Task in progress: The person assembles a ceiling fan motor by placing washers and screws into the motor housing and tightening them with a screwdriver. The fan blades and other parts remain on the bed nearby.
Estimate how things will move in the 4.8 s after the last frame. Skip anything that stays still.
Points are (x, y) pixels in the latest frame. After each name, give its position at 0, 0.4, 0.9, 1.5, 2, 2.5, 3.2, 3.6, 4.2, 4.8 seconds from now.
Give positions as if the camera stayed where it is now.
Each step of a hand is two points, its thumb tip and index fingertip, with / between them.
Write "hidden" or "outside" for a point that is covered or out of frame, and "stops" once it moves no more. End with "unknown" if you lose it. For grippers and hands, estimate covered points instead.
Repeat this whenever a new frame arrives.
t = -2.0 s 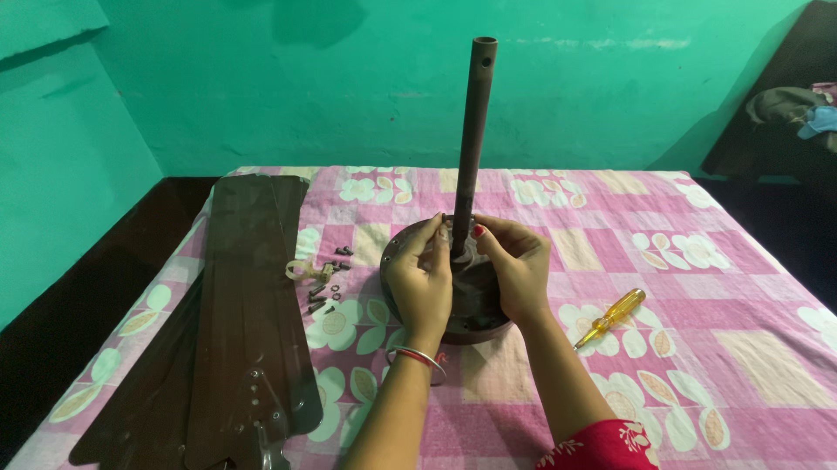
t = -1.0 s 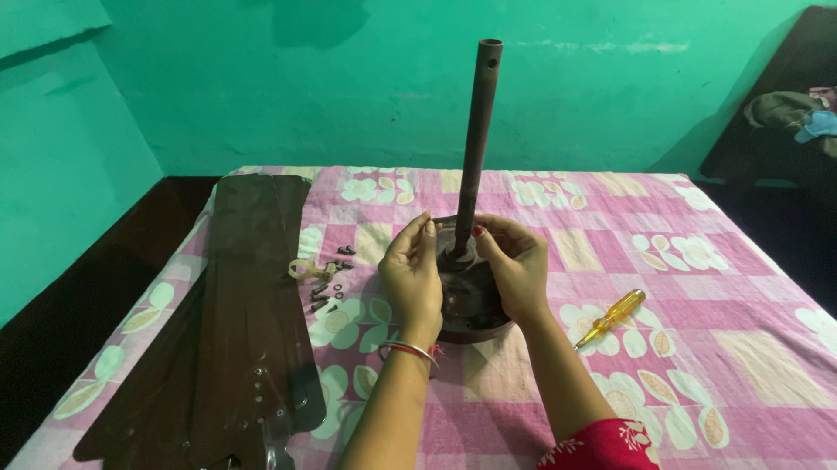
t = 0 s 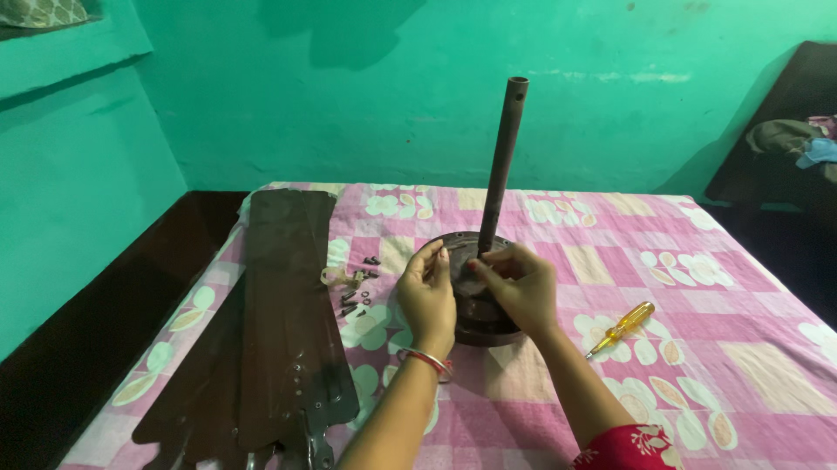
long dark bolt: hidden hidden (376, 287) (380, 299) stops
left hand: (444, 255)/(442, 247) (357, 270)/(356, 265) (373, 296)/(372, 287) (370, 298)/(366, 279) (360, 292)/(358, 280) (363, 293)/(362, 286) (398, 303)/(400, 288) (424, 273)/(408, 261) (478, 349)/(419, 255) (482, 339)/(424, 250)
right hand: (474, 266)/(484, 260) (455, 283)/(449, 268) (386, 289)/(376, 277) (395, 291)/(375, 281) (389, 294)/(382, 285) (398, 294)/(389, 280) (505, 310)/(497, 274) (493, 348)/(503, 269) (510, 342)/(553, 253) (511, 338)/(550, 252)

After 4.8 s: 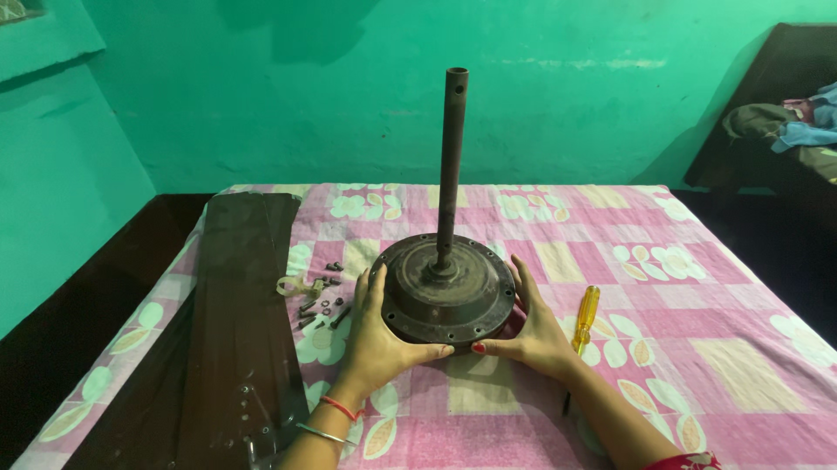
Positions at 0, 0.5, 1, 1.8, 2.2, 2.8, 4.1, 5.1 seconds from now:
fan motor top cover with stator and downrod: (443, 270) (443, 269) (442, 261) (440, 260) (435, 259) (448, 257) (532, 273) (578, 264)
round fan motor bottom housing: (458, 349) (460, 348) (460, 339) (467, 345) (458, 346) (439, 348) (429, 300) (429, 300)
left hand: (446, 352)/(381, 259) (445, 351)/(377, 260) (446, 340)/(376, 255) (453, 335)/(383, 258) (459, 337)/(380, 256) (466, 353)/(358, 252) (533, 286)/(514, 208) (612, 216)/(581, 197)
right hand: (477, 349)/(517, 254) (480, 345)/(525, 241) (486, 332)/(512, 237) (455, 189)/(431, 222) (464, 183)/(448, 228) (532, 154)/(490, 205) (678, 230)/(613, 241) (622, 237)/(586, 237)

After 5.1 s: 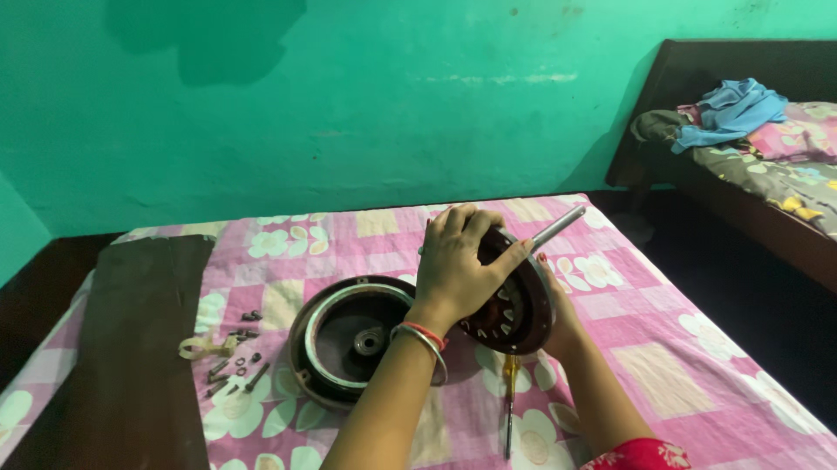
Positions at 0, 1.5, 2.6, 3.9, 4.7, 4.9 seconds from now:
fan motor top cover with stator and downrod: (504, 290) (503, 264) (531, 263) (507, 273) stops
round fan motor bottom housing: (362, 342) (362, 342) (362, 342) (365, 333) (365, 341) (366, 366)
left hand: (527, 247)/(497, 227) (437, 230)/(433, 225) (480, 244)/(447, 228) (289, 352)/(299, 334) (242, 342)/(269, 329) (274, 359)/(290, 322)
right hand: (544, 256)/(512, 256) (588, 263)/(539, 256) (606, 260)/(623, 250) (417, 316)/(408, 314) (501, 291)/(460, 330) (489, 295)/(470, 354)

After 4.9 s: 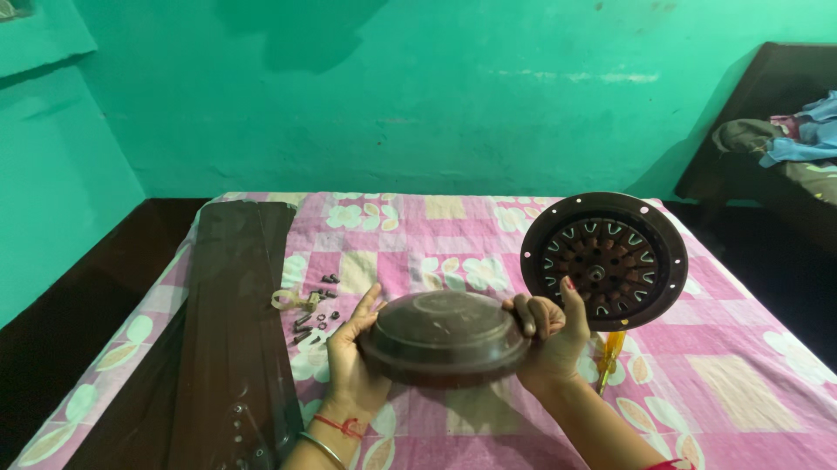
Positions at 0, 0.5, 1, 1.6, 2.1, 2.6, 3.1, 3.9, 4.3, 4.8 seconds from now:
round fan motor bottom housing: (445, 337) (442, 354) (441, 359) (437, 361) (447, 348) (451, 339) (450, 348) (440, 346) (435, 338) (435, 335)
left hand: (368, 316)/(381, 286) (366, 308)/(373, 288) (374, 307)/(370, 286) (373, 315)/(384, 312) (375, 293)/(382, 275) (338, 298)/(377, 293) (368, 313)/(376, 290) (362, 304)/(362, 292) (349, 296)/(370, 282) (386, 302)/(380, 290)
right hand: (577, 283)/(552, 337) (531, 289)/(489, 284) (521, 295)/(483, 286) (494, 305)/(488, 305) (518, 294)/(491, 311) (566, 283)/(514, 293) (571, 309)/(535, 343) (512, 290)/(491, 293) (519, 290)/(498, 277) (496, 297)/(498, 286)

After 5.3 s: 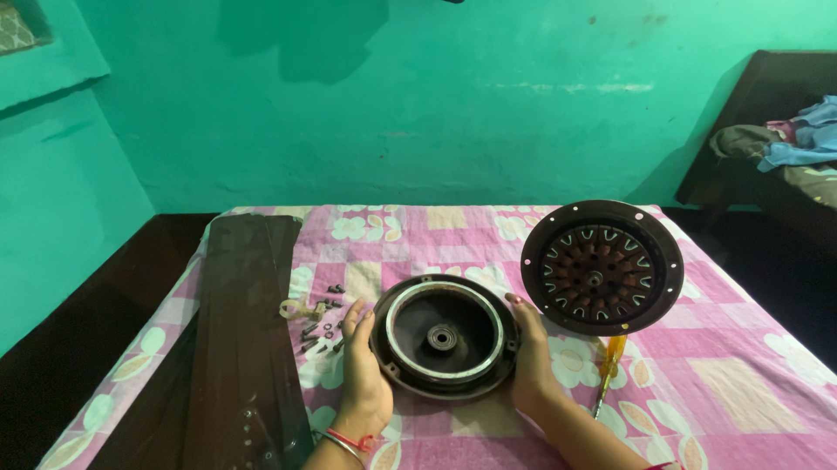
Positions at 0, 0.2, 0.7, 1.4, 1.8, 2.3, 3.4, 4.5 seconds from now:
round fan motor bottom housing: (445, 337) (452, 329) (452, 324) (447, 325) (450, 323) (453, 323) (451, 317) (448, 316)
left hand: (367, 315)/(366, 297) (374, 314)/(374, 290) (388, 327)/(382, 313) (386, 339)/(382, 317) (382, 322)/(381, 304) (391, 330)/(385, 312) stops
right hand: (523, 304)/(508, 292) (540, 294)/(515, 286) (528, 302)/(510, 300) (520, 305)/(522, 292) (498, 328)/(524, 312) (516, 323)/(524, 309) (517, 309)/(496, 299) (511, 326)/(509, 305)

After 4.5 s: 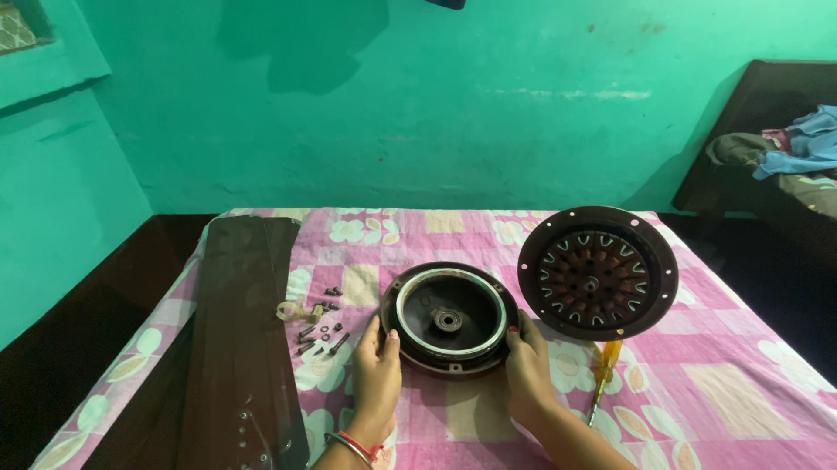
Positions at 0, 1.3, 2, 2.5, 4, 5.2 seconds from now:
yellow-handled screwdriver: (602, 383) (601, 390) (612, 400) (630, 394) stops
left hand: (394, 332)/(384, 313) (424, 338)/(402, 305) (426, 342)/(416, 319) (470, 357)/(460, 322) (620, 339)/(585, 260) (585, 270)/(539, 240)
right hand: (511, 329)/(509, 308) (637, 342)/(621, 327) (672, 373)/(647, 360) (700, 342)/(681, 333) (701, 228)/(636, 236) (639, 255)/(614, 247)

